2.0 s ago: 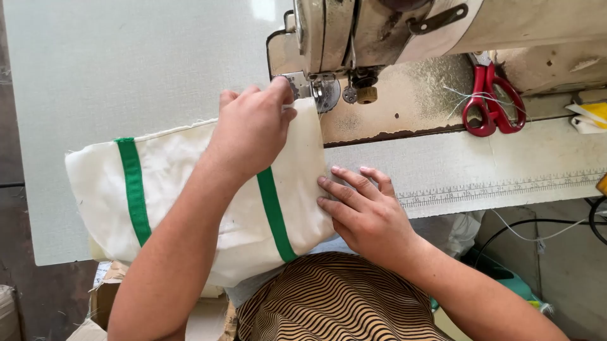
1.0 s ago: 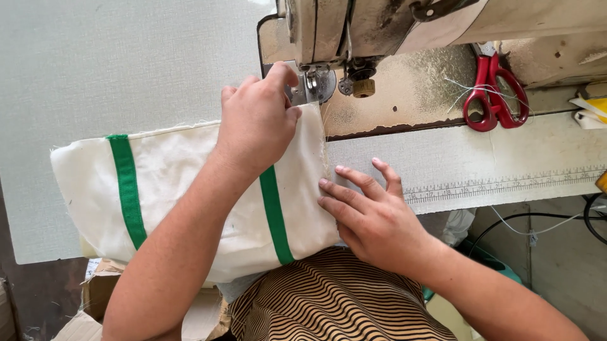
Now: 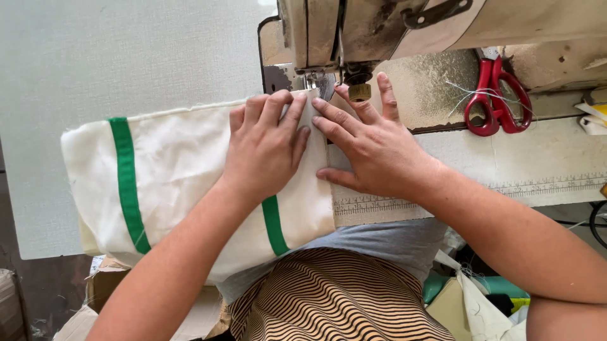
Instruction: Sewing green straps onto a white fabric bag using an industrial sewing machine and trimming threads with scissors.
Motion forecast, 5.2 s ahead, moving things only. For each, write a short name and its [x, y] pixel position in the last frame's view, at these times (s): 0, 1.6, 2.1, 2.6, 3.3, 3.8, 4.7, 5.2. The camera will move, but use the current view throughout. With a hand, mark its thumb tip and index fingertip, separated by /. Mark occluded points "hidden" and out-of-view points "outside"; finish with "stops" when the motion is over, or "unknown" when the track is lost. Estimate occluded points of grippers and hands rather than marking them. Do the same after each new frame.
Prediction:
white fabric bag with green straps: [201, 182] [197, 182] [195, 184] [195, 190] [199, 192] [203, 195] [195, 184] [193, 161]
left hand: [308, 128]/[302, 93] [314, 128]/[313, 102] [314, 129]/[311, 104] [313, 139]/[309, 107] [104, 211]/[87, 215] [260, 177]/[251, 157] [324, 179]/[306, 128] [315, 155]/[300, 103]

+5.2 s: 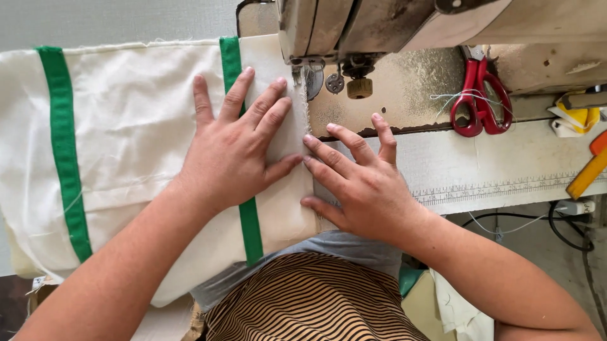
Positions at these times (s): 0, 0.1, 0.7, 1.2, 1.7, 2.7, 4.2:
white fabric bag with green straps: [161, 166] [159, 160] [164, 154] [165, 165] [164, 164] [162, 164] [163, 136]
left hand: [304, 158]/[286, 100] [301, 151]/[285, 92] [291, 132]/[280, 72] [275, 257]/[278, 249] [269, 284]/[260, 285] [294, 158]/[295, 120] [305, 224]/[309, 217]
right hand: [299, 198]/[307, 161] [297, 193]/[305, 155] [299, 168]/[303, 124] [307, 250]/[295, 237] [302, 250]/[291, 242] [314, 234]/[300, 224] [347, 183]/[348, 159]

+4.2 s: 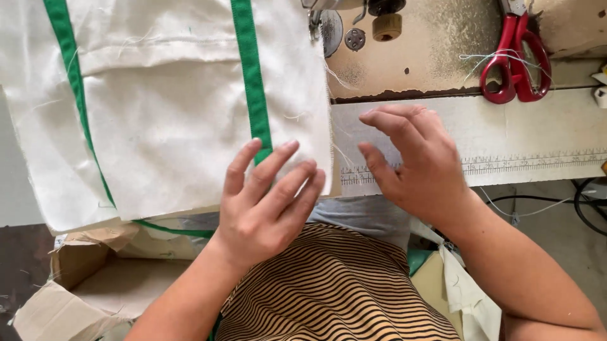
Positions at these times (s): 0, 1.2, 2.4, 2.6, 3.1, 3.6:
white fabric bag with green straps: [169, 81] [164, 72] [152, 10] [158, 13] [164, 21] [162, 24]
left hand: [314, 183]/[319, 177] [302, 110]/[294, 51] [322, 118]/[305, 45] [309, 124]/[305, 133] [315, 133]/[315, 134] [316, 134]/[318, 132]
right hand: [360, 147]/[363, 120] [329, 178]/[326, 174] [316, 120]/[315, 117] [336, 119]/[337, 112] [349, 132]/[341, 127] [340, 153]/[324, 146]

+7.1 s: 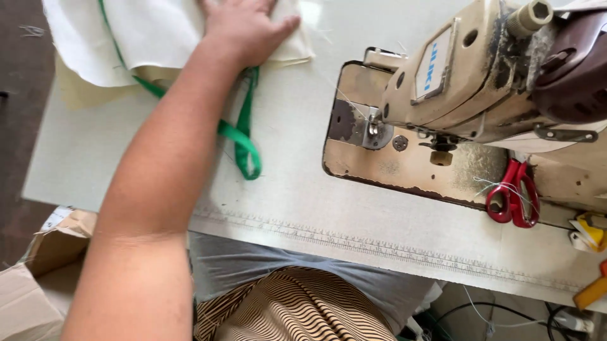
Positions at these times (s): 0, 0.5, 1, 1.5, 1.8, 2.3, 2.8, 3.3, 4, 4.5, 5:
white fabric bag with green straps: [175, 24] [161, 118] [102, 132] [90, 141] [122, 139] [132, 130] [107, 165] [101, 166] [66, 160] [76, 176] [93, 167]
red-handled scissors: [515, 187] [515, 187] [515, 187] [515, 187] [502, 198] [336, 295] [349, 292] [288, 240] [309, 201] [263, 131] [288, 152]
left hand: [302, 26]/outside [239, 143]/[219, 90] [267, 159]/[237, 101] [262, 137]/[213, 77] [237, 122]/[213, 106] [238, 48]/[239, 26] [246, 179]/[214, 111] [260, 204]/[216, 129] [217, 199]/[193, 134] [196, 189]/[170, 118] [173, 189]/[166, 120]

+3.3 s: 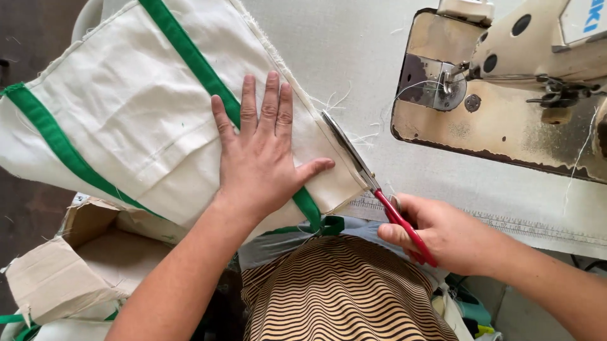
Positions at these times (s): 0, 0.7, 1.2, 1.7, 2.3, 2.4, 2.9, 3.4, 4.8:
white fabric bag with green straps: [180, 123] [149, 116] [152, 136] [169, 125] [203, 112] [211, 128] [217, 142] [260, 139] [281, 162]
red-handled scissors: [381, 197] [402, 156] [362, 78] [376, 104] [583, 170] [593, 161] stops
left hand: [336, 163]/[286, 82] [294, 158]/[271, 86] [268, 148]/[238, 70] [250, 148]/[235, 71] [259, 204]/[285, 135] [286, 219]/[304, 168] [318, 119]/[302, 44] [362, 88]/[340, 24] unknown
right hand: [378, 229]/[385, 234] [398, 184]/[410, 196] [353, 97]/[368, 133] [375, 142]/[395, 149] [564, 183]/[584, 177] [548, 161]/[566, 144] [443, 149]/[447, 125] [440, 125]/[435, 112] [355, 173]/[357, 147]

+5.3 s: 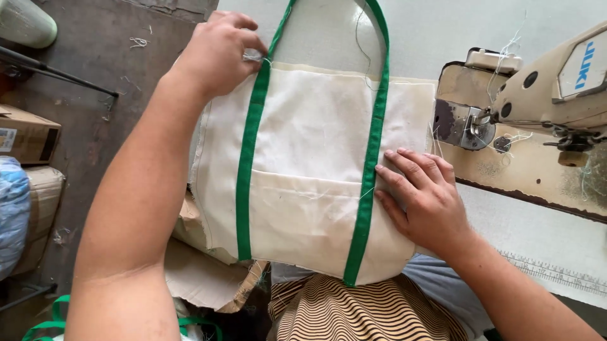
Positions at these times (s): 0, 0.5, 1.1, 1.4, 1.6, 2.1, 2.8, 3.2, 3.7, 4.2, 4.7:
white fabric bag with green straps: [311, 172] [313, 163] [319, 174] [314, 171] [314, 169] [316, 169] [292, 156] [307, 159] [315, 164] [318, 164] [309, 169]
left hand: [259, 63]/[262, 52] [216, 23]/[218, 23] [259, 59]/[268, 38] [229, 41]/[222, 28] [252, 57]/[255, 34] [262, 101]/[233, 54] [391, 143]/[399, 94] [409, 119]/[419, 83] [409, 96]/[421, 91] [416, 88]/[434, 76] [407, 119]/[423, 94]
right hand: [376, 189]/[377, 167] [377, 190]/[378, 167] [368, 190]/[370, 172] [366, 189]/[367, 169] [366, 188]/[366, 167] [365, 187]/[365, 169] [425, 153]/[444, 123] [481, 140]/[501, 143] [520, 149]/[545, 158] [490, 188]/[511, 166] [581, 198]/outside

